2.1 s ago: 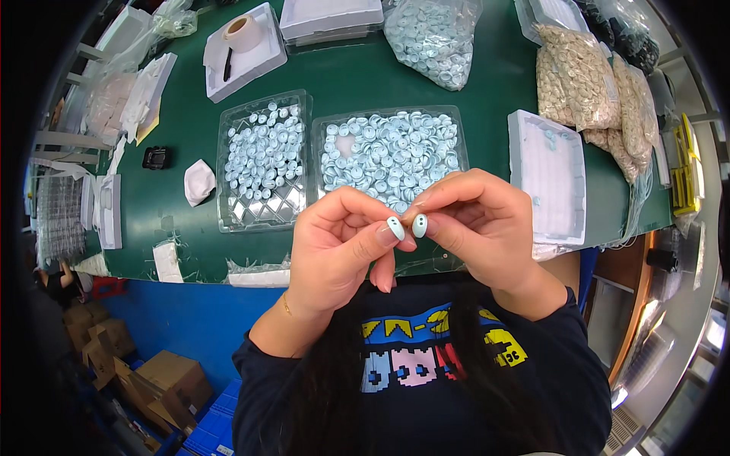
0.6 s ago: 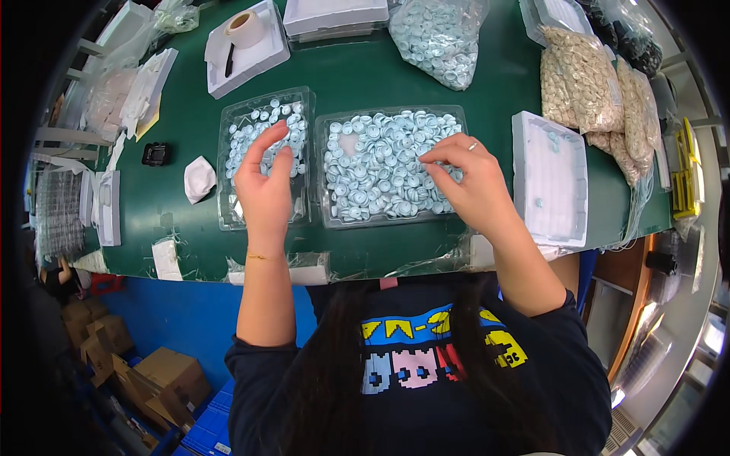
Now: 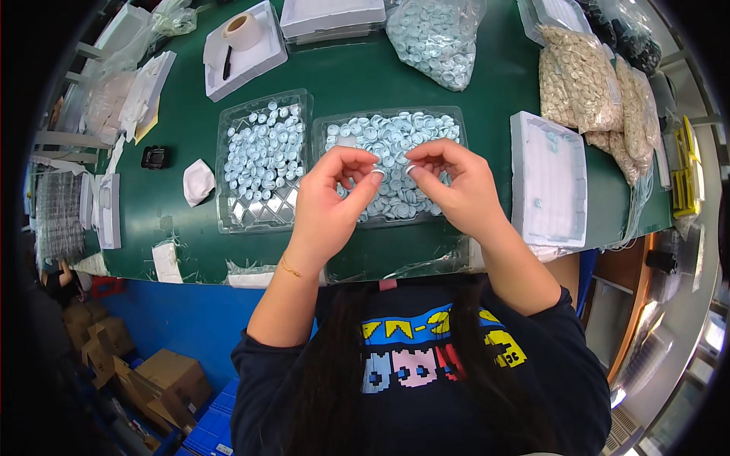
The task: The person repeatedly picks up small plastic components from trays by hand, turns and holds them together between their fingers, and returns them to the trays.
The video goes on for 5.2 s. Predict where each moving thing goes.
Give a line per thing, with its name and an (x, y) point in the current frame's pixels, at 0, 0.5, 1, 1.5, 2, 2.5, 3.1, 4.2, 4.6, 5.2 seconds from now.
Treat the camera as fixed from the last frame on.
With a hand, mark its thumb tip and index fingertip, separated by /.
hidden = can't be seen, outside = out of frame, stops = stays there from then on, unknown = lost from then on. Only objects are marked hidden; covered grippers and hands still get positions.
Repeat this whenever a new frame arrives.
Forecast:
light blue plastic cap: (378, 172) (398, 211) (403, 222) (408, 233) (396, 230) (387, 219) (342, 195) hidden hidden hidden
light blue plastic cap: (411, 170) (441, 207) (427, 222) (429, 230) (436, 233) (439, 224) hidden hidden hidden hidden
light blue plastic cap: hidden hidden hidden hidden hidden hidden hidden (375, 179) (397, 224) (400, 229)
left hand: (376, 178)/(375, 172) (392, 219)/(393, 201) (398, 232)/(390, 216) (405, 234)/(396, 220) (397, 230)/(401, 221) (386, 219)/(407, 219) (339, 200)/(351, 169) (372, 187)/(378, 170) (393, 229)/(386, 211) (398, 234)/(388, 218)
right hand: (418, 171)/(412, 163) (446, 208)/(431, 189) (433, 228)/(428, 206) (428, 233)/(429, 213) (433, 232)/(418, 231) (441, 217)/(424, 235) (434, 184)/(418, 172) (426, 154)/(419, 149) (446, 207)/(434, 201) (437, 220)/(429, 203)

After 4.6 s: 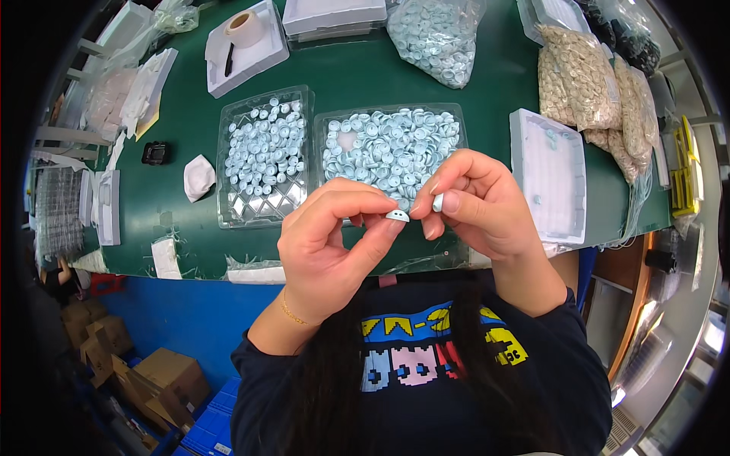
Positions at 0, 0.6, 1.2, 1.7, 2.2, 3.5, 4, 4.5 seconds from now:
light blue plastic cap: (438, 203) (436, 208) (423, 214) (434, 218) (438, 214) hidden hidden hidden
left hand: (395, 221)/(388, 202) (399, 225)/(389, 209) (399, 223)/(386, 211) (400, 222)/(399, 208) (396, 215)/(411, 212) (293, 167)/(301, 151) (385, 162)/(386, 157) (383, 212)/(394, 191)
right hand: (446, 199)/(435, 193) (437, 211)/(430, 194) (427, 217)/(424, 199) (437, 216)/(432, 201) (441, 208)/(429, 195) (446, 159)/(437, 152) (424, 151)/(418, 142) (438, 195)/(424, 182)

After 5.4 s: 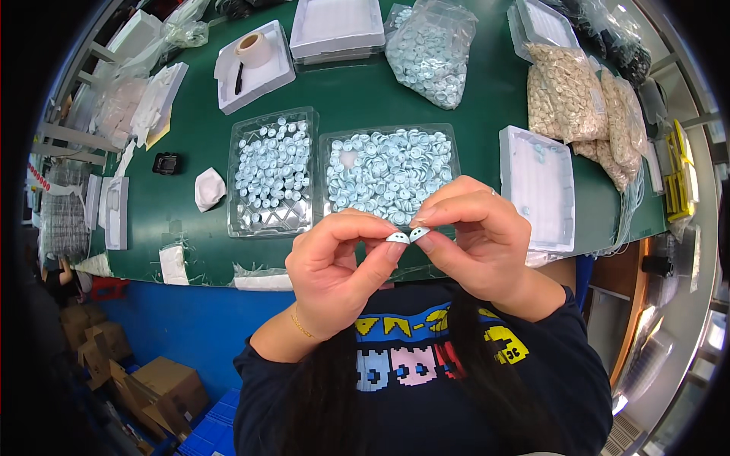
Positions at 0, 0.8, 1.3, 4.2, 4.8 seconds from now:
light blue plastic cap: (398, 238) (381, 235) (379, 229) hidden hidden
light blue plastic cap: hidden hidden hidden (399, 237) (384, 223)
light blue plastic cap: hidden hidden hidden (418, 230) (429, 217)
left hand: (397, 245)/(387, 228) (380, 234)/(395, 230) (376, 229)/(390, 223) (396, 239)/(383, 226) (382, 221)/(399, 220)
right hand: (419, 237)/(425, 217) (433, 219)/(417, 204) (427, 216)/(411, 205) (420, 234)/(431, 211) (435, 210)/(422, 198)

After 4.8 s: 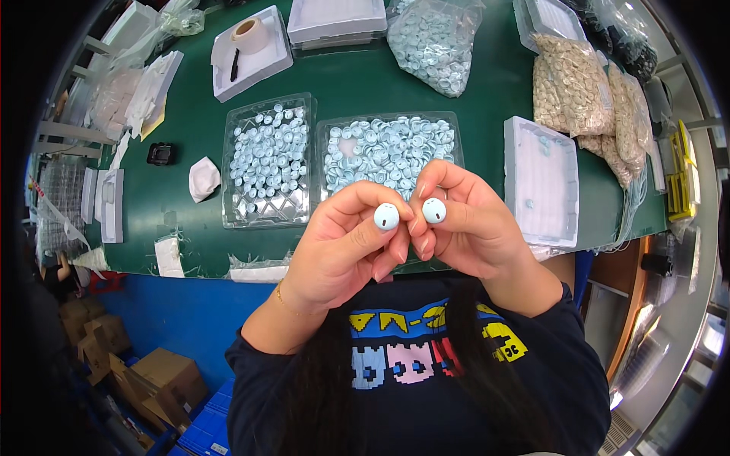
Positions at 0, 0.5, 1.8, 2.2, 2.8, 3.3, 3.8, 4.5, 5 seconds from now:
light blue plastic cap: hidden hidden (378, 174) (394, 217) (399, 224) (389, 219) (388, 225) (357, 204) hidden
light blue plastic cap: hidden hidden (410, 173) (416, 215) (421, 221) (432, 218) (437, 215) hidden hidden
left hand: (383, 214)/(401, 213) (380, 208)/(397, 205) (373, 174)/(381, 160) (389, 227)/(394, 207) (394, 231)/(388, 214) (383, 217)/(400, 217) (382, 223)/(405, 222) (350, 201)/(369, 173) (349, 159)/(342, 155)
right hand: (440, 204)/(426, 190) (437, 197)/(427, 184) (416, 176)/(408, 164) (421, 217)/(412, 198) (424, 221)/(427, 197) (435, 212)/(420, 195) (441, 208)/(423, 199) (422, 183)/(409, 176) (438, 151)/(433, 143)

